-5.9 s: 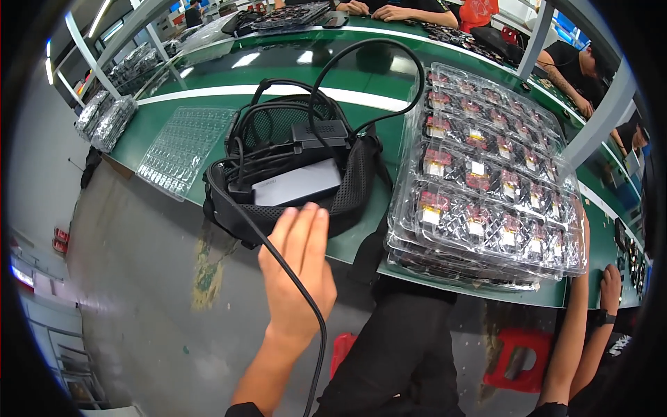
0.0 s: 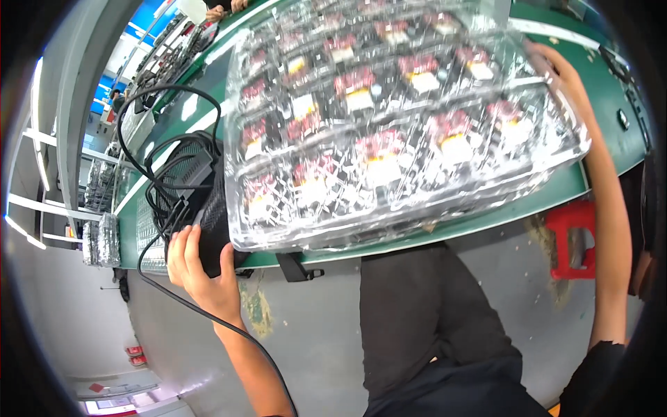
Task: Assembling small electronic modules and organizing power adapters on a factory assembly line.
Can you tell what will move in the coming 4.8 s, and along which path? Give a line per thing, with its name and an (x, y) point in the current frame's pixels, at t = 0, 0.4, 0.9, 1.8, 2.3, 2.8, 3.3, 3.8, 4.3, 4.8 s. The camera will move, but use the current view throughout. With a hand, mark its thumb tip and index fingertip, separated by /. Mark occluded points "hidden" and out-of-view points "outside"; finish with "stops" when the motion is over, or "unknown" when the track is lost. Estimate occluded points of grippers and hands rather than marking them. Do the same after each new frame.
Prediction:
black mesh bag with power adapter and cables: (198, 208) (185, 189) (195, 204) stops
stack of clear trays filled with modules: (380, 136) (392, 120) stops
empty clear plastic cover tray: (380, 109) (385, 95) stops
black module with red circuit board: hidden hidden (567, 130) (461, 307) (460, 299) (464, 298) stops
left hand: (216, 244)/(193, 226) (213, 215)/(199, 201) unknown
right hand: (541, 56)/(533, 48) (567, 38)/(557, 43) (559, 140)/(572, 127) (483, 336)/(477, 271) (485, 300)/(489, 283) (489, 296)/(490, 284) stops

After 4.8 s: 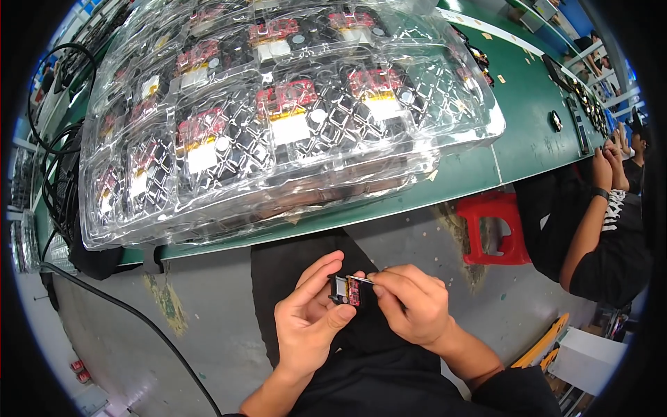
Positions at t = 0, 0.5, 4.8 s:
metal tweezers: (364, 279) (377, 281) (454, 124)
black module with red circuit board: (346, 290) (336, 302) hidden
black module with red circuit board: (468, 79) (468, 79) (455, 124)
left hand: (354, 309)/(336, 257) (351, 327)/(332, 271) (237, 374)/(191, 314)
right hand: (375, 287)/(373, 275) (392, 282)/(391, 272) (456, 136)/(469, 127)

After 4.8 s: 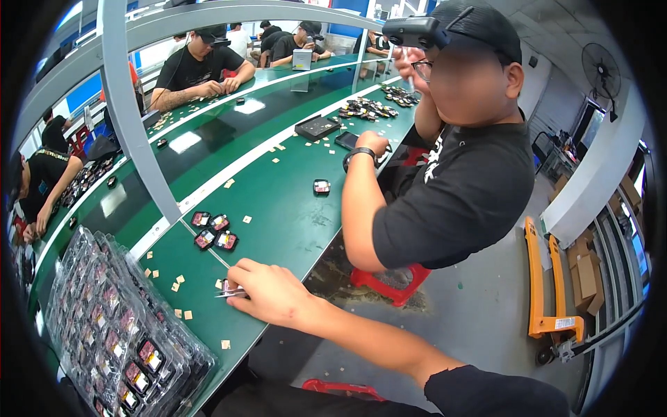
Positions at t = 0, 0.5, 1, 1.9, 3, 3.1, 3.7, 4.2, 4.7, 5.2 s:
metal tweezers: (229, 295) hidden hidden (251, 392) (270, 402) (269, 401) (272, 403) (277, 386) (176, 308) (181, 324)
black module with red circuit board: (236, 289) (244, 360) outside (261, 414) (267, 413) (266, 412) (266, 414) outside (118, 400) (114, 385)
left hand: outside outside outside outside/(240, 396) outside/(245, 400) outside/(244, 400) outside/(247, 402) outside (116, 394)/(103, 393) (119, 401)/(107, 389)
right hand: (236, 301)/(240, 287) outside outside (269, 395)/(252, 383) (279, 400)/(273, 396) (278, 399)/(273, 394) (280, 401)/(274, 397) (282, 385)/(273, 380) (186, 320)/(171, 301) (143, 325)/(138, 295)

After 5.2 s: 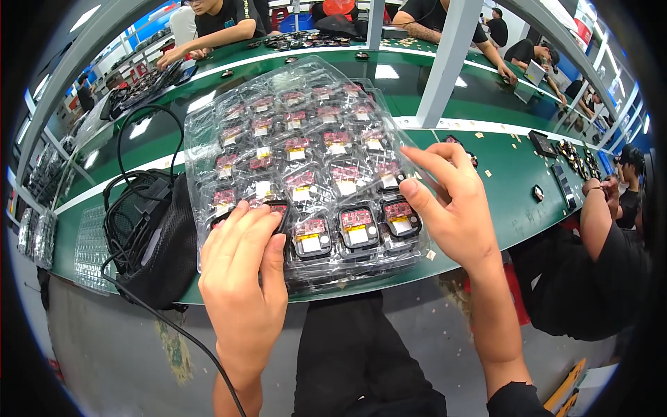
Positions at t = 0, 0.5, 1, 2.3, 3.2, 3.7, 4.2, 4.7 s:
empty clear plastic cover tray: (295, 151) (309, 163) stops
metal tweezers: (453, 212) (443, 227) hidden (384, 327) (381, 329) (380, 329) (376, 329) (465, 203)
black module with red circuit board: (273, 217) (261, 227) stops
black module with red circuit board: (469, 176) (469, 176) (470, 194) (371, 331) (373, 334) (369, 335) (365, 334) (355, 336)
left hand: (276, 237)/(270, 215) (301, 262)/(277, 230) (366, 358)/(371, 351) (349, 344)/(366, 316) (357, 343)/(369, 318) (348, 340)/(363, 316) (352, 343)/(360, 317) (382, 380)/(345, 335)
right hand: (403, 186)/(409, 159) (422, 232)/(430, 215) (465, 201)/(475, 190) (394, 340)/(397, 325) (393, 334)/(393, 328) (395, 333)/(391, 327) (395, 331)/(389, 325) (470, 213)/(471, 207)

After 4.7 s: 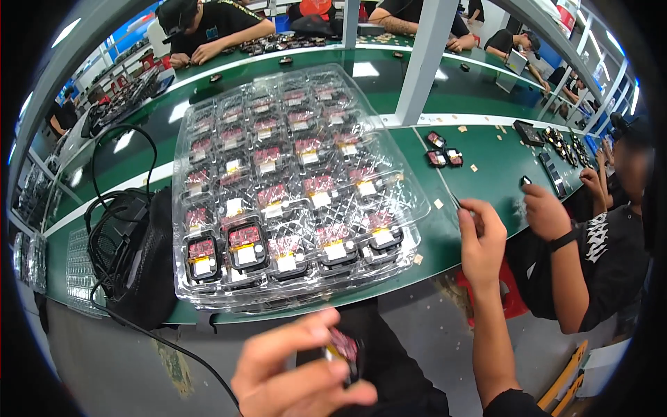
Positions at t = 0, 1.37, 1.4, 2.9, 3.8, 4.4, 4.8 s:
metal tweezers: (456, 202) (427, 194) (428, 194) (426, 195) (427, 195) (426, 193) (473, 204)
black module with red circuit board: (343, 354) (258, 231) (258, 230) (259, 223) (271, 221) (271, 224) (271, 234)
left hand: (376, 394)/(334, 353) (283, 248)/(273, 246) (277, 248)/(269, 248) (267, 246)/(264, 247) (307, 232)/(291, 224) (304, 239)/(292, 230) (392, 373)/(410, 367)
right hand: (461, 212)/(462, 206) (437, 200)/(433, 197) (438, 200)/(434, 197) (435, 201)/(433, 197) (435, 201)/(433, 197) (435, 199)/(432, 194) (478, 213)/(482, 206)

